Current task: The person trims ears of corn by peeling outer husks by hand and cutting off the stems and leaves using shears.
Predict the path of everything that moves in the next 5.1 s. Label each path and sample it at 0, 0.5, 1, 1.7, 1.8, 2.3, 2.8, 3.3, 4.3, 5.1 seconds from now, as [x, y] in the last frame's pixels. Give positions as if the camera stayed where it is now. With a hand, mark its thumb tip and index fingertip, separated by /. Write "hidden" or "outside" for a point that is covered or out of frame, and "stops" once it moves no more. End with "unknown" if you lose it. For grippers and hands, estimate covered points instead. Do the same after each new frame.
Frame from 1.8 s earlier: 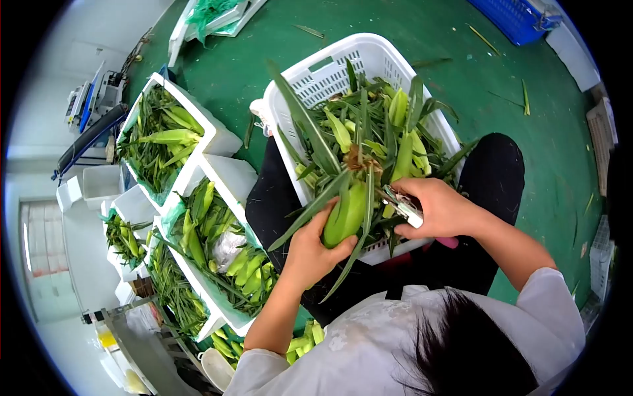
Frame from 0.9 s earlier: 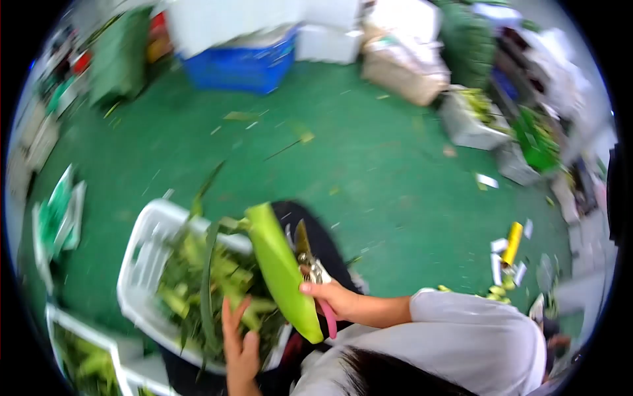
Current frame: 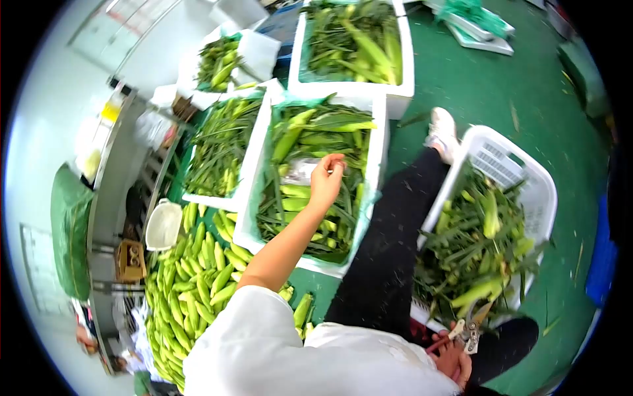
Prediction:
pink-handled pruning shears: [466, 334] [471, 316] [484, 286] [486, 324] [471, 325] [489, 323] [499, 317] [477, 327] [516, 320] [515, 330]
green ear of corn: [341, 125] [362, 109] [472, 250] [505, 277] [472, 267] [474, 265] [471, 294] [495, 277] [493, 310] [483, 318]
left hand: [339, 164]/[340, 156] [360, 124]/[350, 109] [432, 261]/[451, 234] [494, 295]/[502, 253] [483, 262]/[473, 244] [478, 273]/[482, 234] [462, 309]/[479, 277] [508, 283]/[504, 252] [457, 303]/[491, 288] [457, 293]/[457, 309]
right hand: [465, 352]/[458, 324] [460, 330]/[453, 319] [469, 294]/[492, 267] [472, 325]/[495, 311] [459, 326]/[483, 312] [472, 337]/[491, 309] [486, 330]/[486, 323] [467, 337]/[467, 318] [502, 327]/[505, 315] [508, 332]/[505, 314]

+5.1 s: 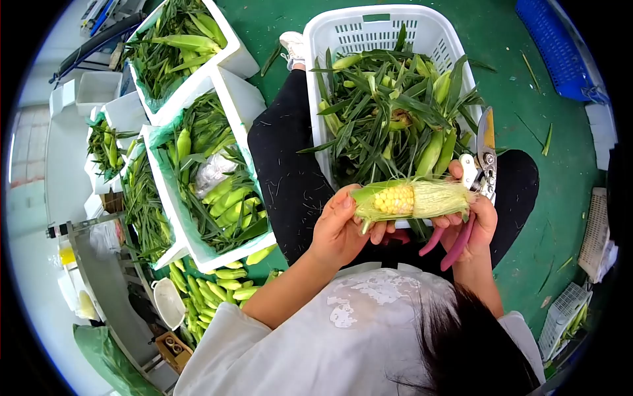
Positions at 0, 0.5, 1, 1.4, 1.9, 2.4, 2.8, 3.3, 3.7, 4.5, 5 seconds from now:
pink-handled pruning shears: [480, 181] [286, 307] [384, 218] [411, 222] [395, 132] [453, 157] [469, 118] [489, 57] [432, 188] [438, 174] [451, 199]
green ear of corn: [394, 200] [227, 224] [158, 282] hidden hidden hidden hidden hidden hidden hidden hidden
green ear of corn: [184, 145] [184, 145] [184, 145] [187, 150] [303, 132] [365, 166] [375, 197] [368, 188] [357, 198] [380, 176] [360, 180]
pale green corn husk piece: hidden hidden hidden hidden hidden hidden [410, 152] [451, 98] stops
left hand: [342, 190]/[365, 206] [225, 266]/[251, 255] [161, 292]/[158, 289] [199, 164]/[179, 162] [260, 190]/[287, 151] [346, 223]/[349, 186] [331, 194]/[358, 181] [325, 236]/[360, 165] [312, 151]/[376, 157] [397, 190]/[378, 146] [372, 196]/[371, 163]
right hand: [469, 190]/[450, 170] [291, 307]/[270, 284] [380, 229]/[370, 213] [406, 229]/[395, 228] [378, 170]/[387, 112] [437, 168]/[438, 153] [450, 142]/[438, 107] [485, 67]/[501, 59] [426, 226]/[418, 180] [425, 192]/[427, 147] [439, 229]/[426, 209]

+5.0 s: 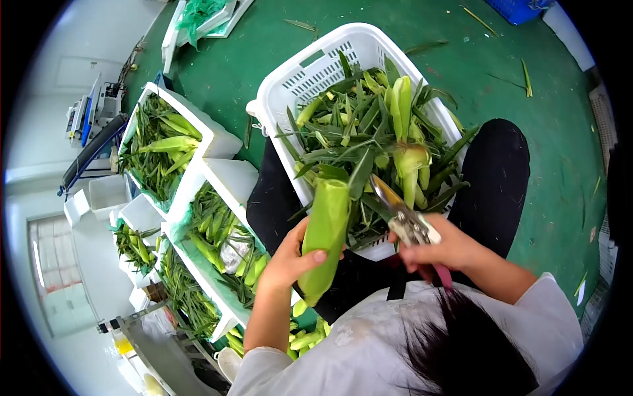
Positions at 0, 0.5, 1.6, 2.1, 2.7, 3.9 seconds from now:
pink-handled pruning shears: [410, 226] [411, 242] [403, 210] [389, 229] [327, 252] [344, 261]
green ear of corn: [323, 241] [326, 256] [346, 253] [352, 251] [229, 330] hidden
green ear of corn: [207, 250] [207, 250] [207, 250] [207, 250] [207, 250] [237, 294]
left hand: [329, 255]/[334, 218] [318, 270]/[348, 233] [354, 275]/[349, 233] [367, 264]/[358, 219] [275, 332]/[269, 323] [209, 293]/[218, 266]
right hand: [402, 260]/[391, 243] [409, 279]/[383, 249] [381, 238]/[379, 223] [363, 262]/[357, 234] [330, 273]/[321, 260] [347, 291]/[334, 256]

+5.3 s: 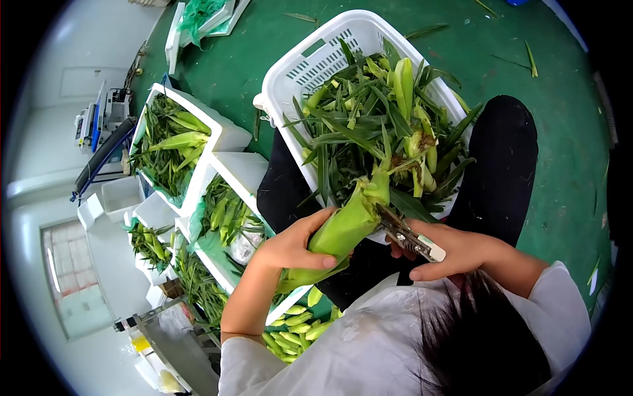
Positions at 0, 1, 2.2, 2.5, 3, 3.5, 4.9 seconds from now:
pink-handled pruning shears: [412, 241] [425, 198] [382, 192] [401, 189] [367, 239] [396, 224] [385, 205]
green ear of corn: [336, 236] [296, 183] [292, 213] [261, 320] hidden hidden hidden
green ear of corn: [277, 269] [277, 269] [277, 269] [277, 269] [277, 269] [269, 259] [321, 212]
left hand: [336, 268]/[351, 220] [279, 178]/[283, 152] [247, 214]/[265, 189] [243, 324]/[249, 311] [248, 319]/[243, 314] [280, 279]/[270, 266] [284, 227]/[268, 206]
right hand: [411, 280]/[393, 239] [410, 225]/[401, 211] [376, 220]/[366, 189] [392, 173]/[390, 178] [366, 245]/[366, 236] [392, 235]/[388, 220] [372, 244]/[369, 209]

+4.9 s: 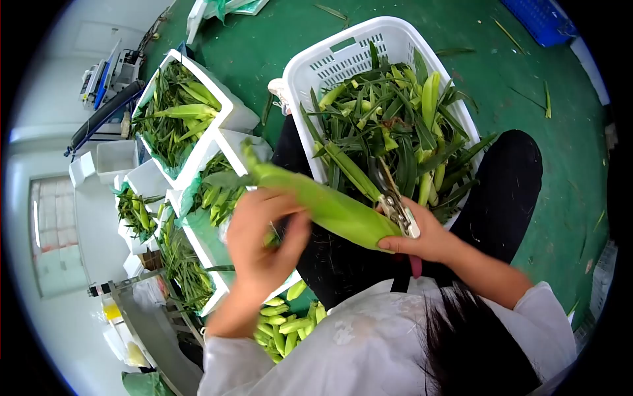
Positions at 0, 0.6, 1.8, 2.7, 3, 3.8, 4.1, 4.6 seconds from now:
pink-handled pruning shears: [398, 212] [391, 234] [400, 192] [432, 197] [415, 199] [378, 199] [358, 199] [381, 234]
green ear of corn: [331, 208] [337, 194] [339, 196] [308, 235] [257, 341] hidden hidden hidden
green ear of corn: [274, 261] [274, 261] [274, 261] [274, 261] [274, 261] [274, 261] [274, 261] [242, 242]
white plastic basket of husks: [382, 127] [382, 127] [382, 127] [382, 127] [382, 127] [393, 122] [350, 134] [382, 128]
left hand: [300, 217]/[289, 193] [305, 198]/[320, 177] [348, 197]/[338, 175] [284, 237]/[328, 221] [241, 338]/[252, 331] outside [246, 286]/[242, 275] [239, 256]/[241, 247]
right hand: [380, 248]/[380, 213] [387, 248]/[386, 212] [386, 227]/[388, 167] [422, 225]/[419, 218] [427, 202]/[423, 183] [392, 98]/[383, 87] [357, 186]/[360, 193] [373, 266]/[368, 233]

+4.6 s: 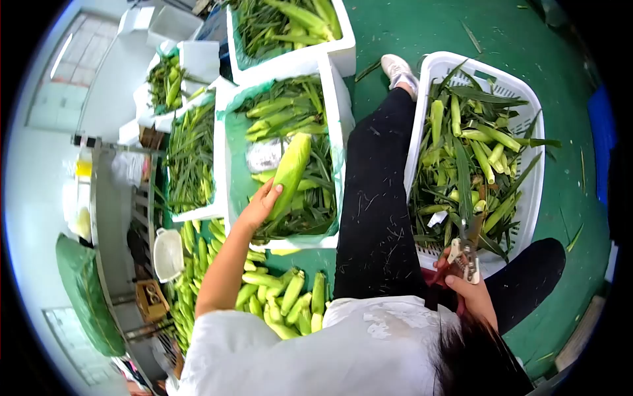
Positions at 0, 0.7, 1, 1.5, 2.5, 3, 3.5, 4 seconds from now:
pink-handled pruning shears: [465, 257] [481, 245] [524, 247] [497, 262] [507, 248] [505, 268] [505, 271] [534, 259]
green ear of corn: [290, 176] [426, 212] [449, 215] [460, 188] [434, 244] [452, 245] [452, 246] [474, 248]
left hand: [287, 190]/[286, 181] [435, 224]/[420, 223] [442, 243]/[448, 206] [472, 184]/[461, 156] [462, 235]/[464, 250] [469, 267]/[466, 249] [475, 237]/[466, 247] [468, 253]/[497, 227]
right hand: [446, 282]/[448, 248] [467, 258]/[469, 251] [510, 248]/[508, 245] [481, 263]/[500, 237] [497, 270]/[495, 251] [496, 292]/[488, 259] [497, 290]/[486, 269] [522, 267]/[516, 257]

